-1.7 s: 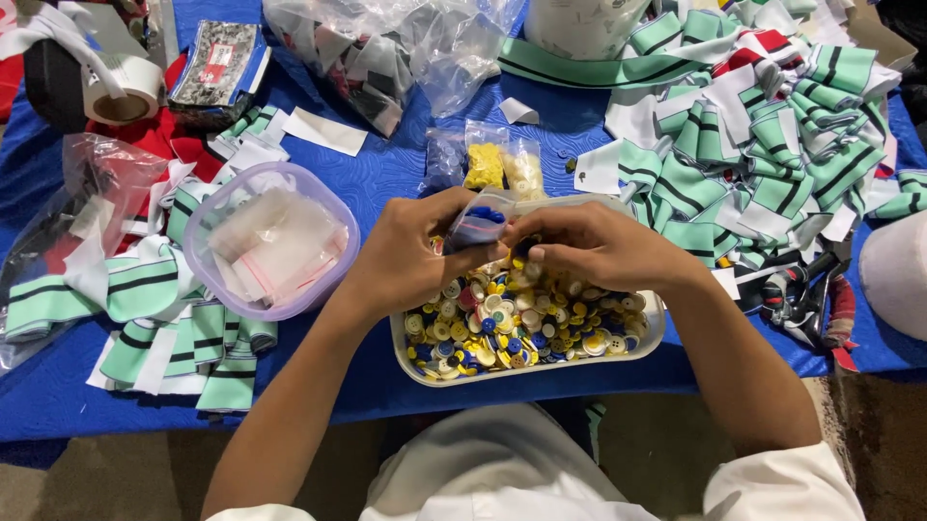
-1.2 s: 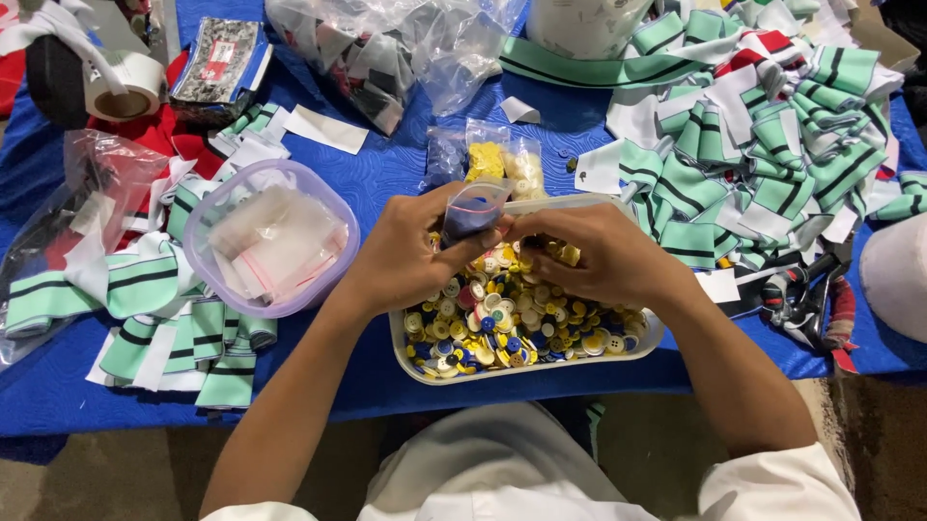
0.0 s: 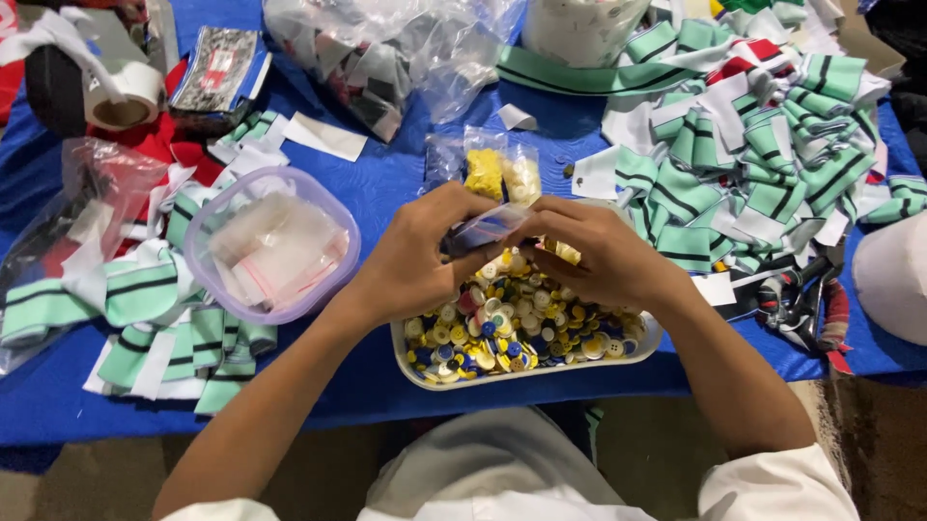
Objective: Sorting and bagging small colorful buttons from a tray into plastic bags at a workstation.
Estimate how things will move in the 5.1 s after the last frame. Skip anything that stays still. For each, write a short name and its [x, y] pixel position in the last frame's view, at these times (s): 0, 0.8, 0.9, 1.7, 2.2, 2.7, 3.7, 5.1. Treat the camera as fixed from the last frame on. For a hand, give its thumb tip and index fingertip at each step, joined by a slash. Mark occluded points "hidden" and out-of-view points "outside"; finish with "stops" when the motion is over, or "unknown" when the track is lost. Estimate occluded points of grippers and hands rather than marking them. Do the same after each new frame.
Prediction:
small zip bag of blue buttons: [485, 230] [475, 232] [477, 235] [485, 268] [478, 247] [478, 229] stops
left hand: [500, 240]/[508, 205] [500, 252]/[503, 210] [506, 260]/[506, 212] [505, 293]/[508, 252] [511, 268]/[504, 243] [486, 271]/[497, 211] [497, 257]/[500, 203] [495, 253]/[499, 153]
right hand: [526, 250]/[510, 242] [523, 261]/[499, 255] [524, 252]/[503, 250] [523, 257]/[510, 241] [521, 283]/[499, 259] [522, 277]/[502, 264] [529, 240]/[514, 238] [520, 282]/[504, 277]

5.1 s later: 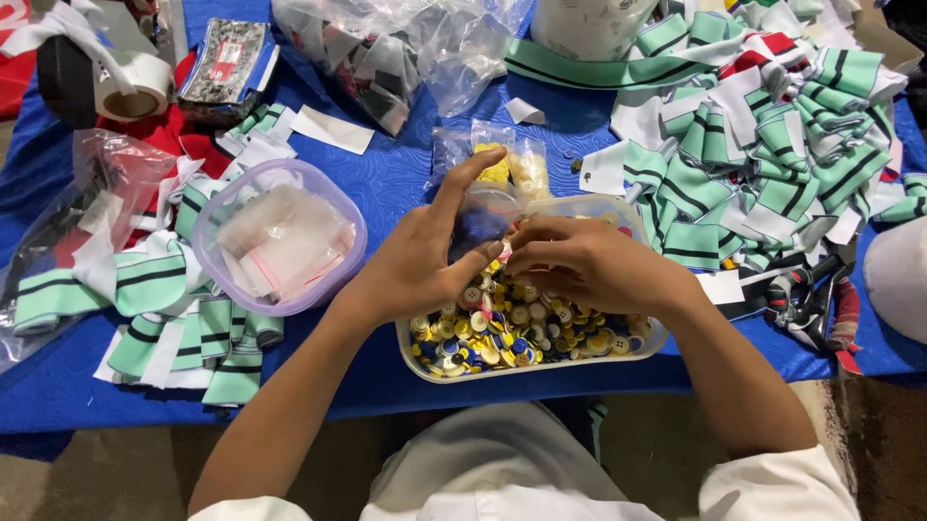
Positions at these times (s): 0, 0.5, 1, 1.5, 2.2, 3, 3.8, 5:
small zip bag of blue buttons: [482, 221] [478, 222] [484, 218] [481, 245] [489, 234] [491, 196] [496, 236] [495, 234]
left hand: [501, 250]/[507, 150] [497, 253]/[502, 151] [501, 245]/[506, 149] [504, 271]/[496, 181] [507, 264]/[524, 184] [523, 227]/[526, 144] [524, 262]/[512, 231] [516, 262]/[528, 229]
right hand: [526, 280]/[511, 274] [579, 323]/[576, 300] [554, 292]/[558, 286] [581, 267]/[567, 256] [554, 260]/[545, 239] [547, 253]/[509, 237] [554, 234]/[538, 222] [541, 229]/[523, 212]

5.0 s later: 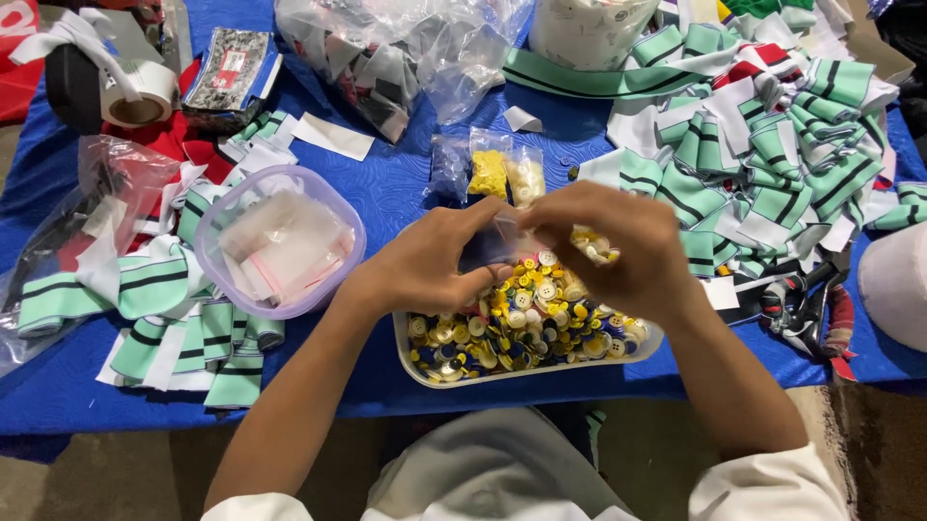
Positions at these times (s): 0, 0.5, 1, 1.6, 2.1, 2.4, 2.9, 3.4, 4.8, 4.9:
small zip bag of blue buttons: [491, 242] [496, 255] [491, 218] [489, 209] [490, 209] [489, 205] [484, 202] [480, 204] [479, 219] [480, 220]
left hand: [512, 269]/[523, 237] [510, 289]/[509, 259] [506, 257]/[515, 197] [510, 245]/[519, 195] [506, 231]/[514, 201] [509, 239]/[513, 187] [506, 230]/[510, 177] [502, 231]/[506, 184] [494, 224]/[503, 221] [494, 223]/[502, 220]
right hand: [536, 237]/[517, 221] [433, 520]/[410, 501] [477, 384]/[487, 375] [509, 314]/[486, 315] [514, 271]/[495, 272] [511, 274]/[501, 271] [518, 249]/[500, 256] [517, 252]/[490, 254] [515, 272]/[494, 257] [515, 285]/[489, 258]

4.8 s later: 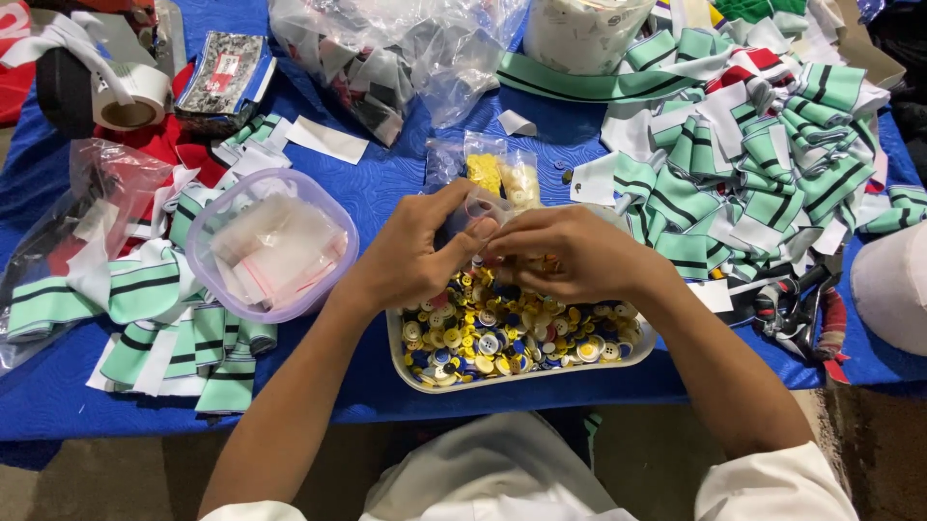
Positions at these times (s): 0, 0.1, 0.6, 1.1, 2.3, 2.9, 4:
small zip bag of blue buttons: [474, 220] [475, 220] [475, 223] [476, 222] [467, 205] [462, 187] [477, 238]
left hand: [489, 224]/[497, 222] [488, 224]/[497, 221] [490, 228]/[495, 227] [492, 228]/[495, 232] [497, 219]/[491, 199] [486, 215]/[471, 153] [513, 268]/[497, 236]
right hand: [509, 273]/[489, 258] [510, 286]/[484, 258] [509, 257]/[497, 255] [512, 254]/[508, 247] [508, 289]/[493, 283] [447, 293]/[449, 290] [543, 240]/[539, 228]

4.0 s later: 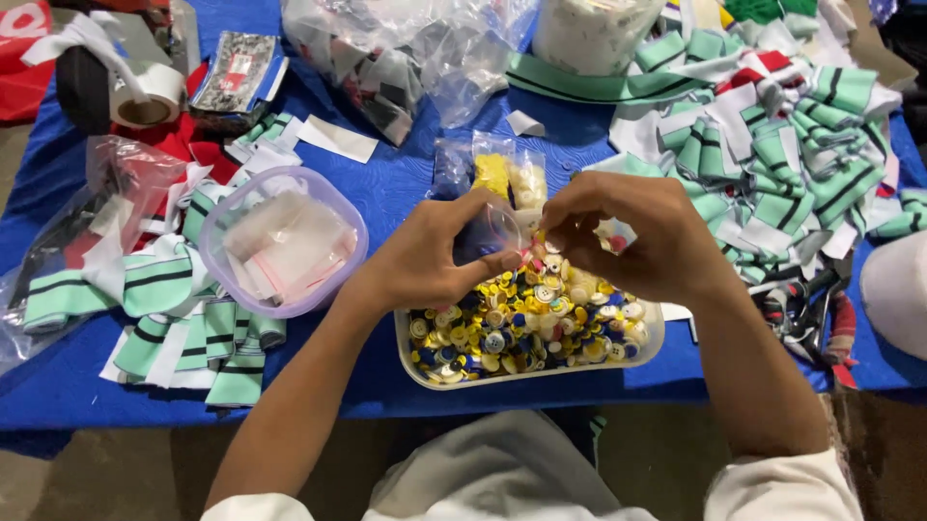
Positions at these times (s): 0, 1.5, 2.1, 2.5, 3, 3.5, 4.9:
small zip bag of blue buttons: [485, 234] [468, 203] [492, 236] stops
left hand: [521, 265]/[505, 233] [508, 224]/[489, 205] [517, 254]/[506, 227] [513, 263]/[509, 229] [515, 259]/[521, 211] [512, 258]/[513, 237] [523, 273]/[528, 221]
right hand: [551, 237]/[547, 225] [486, 308]/[477, 308] [530, 247]/[522, 239] [530, 230]/[526, 223] [530, 228]/[517, 221] [525, 243]/[504, 234] [536, 226]/[517, 221]

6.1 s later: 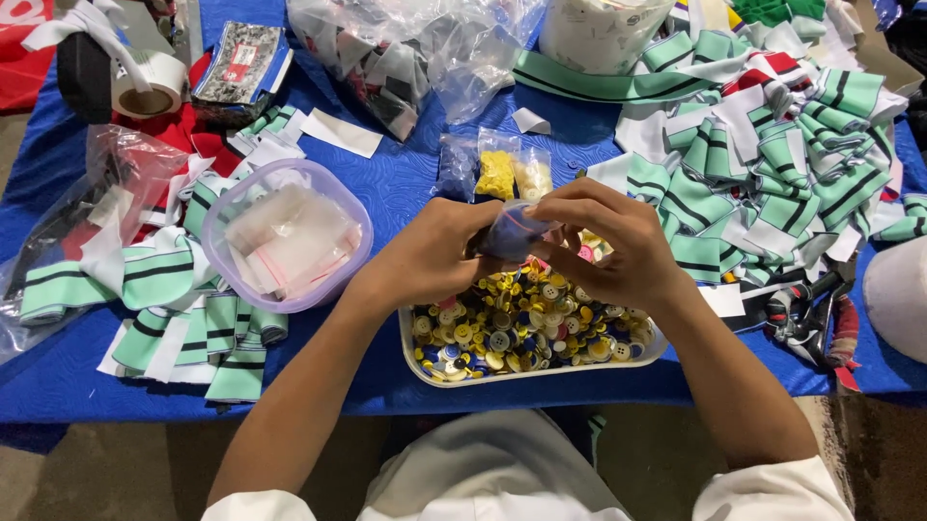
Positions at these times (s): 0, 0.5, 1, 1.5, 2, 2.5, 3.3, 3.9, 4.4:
small zip bag of blue buttons: [511, 233] [512, 233] [510, 235] [508, 236] [505, 235] [504, 234] [497, 234] [500, 220] [490, 207]
left hand: [525, 264]/[519, 244] [524, 266]/[512, 254] [518, 263]/[521, 244] [521, 259]/[527, 243] [526, 264]/[517, 248] [522, 258]/[511, 253] [524, 259]/[537, 236] [520, 247]/[529, 215] [515, 229]/[524, 188]
right hand: [535, 243]/[530, 215] [538, 242]/[528, 220] [536, 240]/[524, 221] [536, 240]/[524, 222] [535, 242]/[522, 221] [532, 248]/[519, 225] [537, 238]/[518, 221] [570, 218]/[562, 209] [512, 307]/[502, 272]

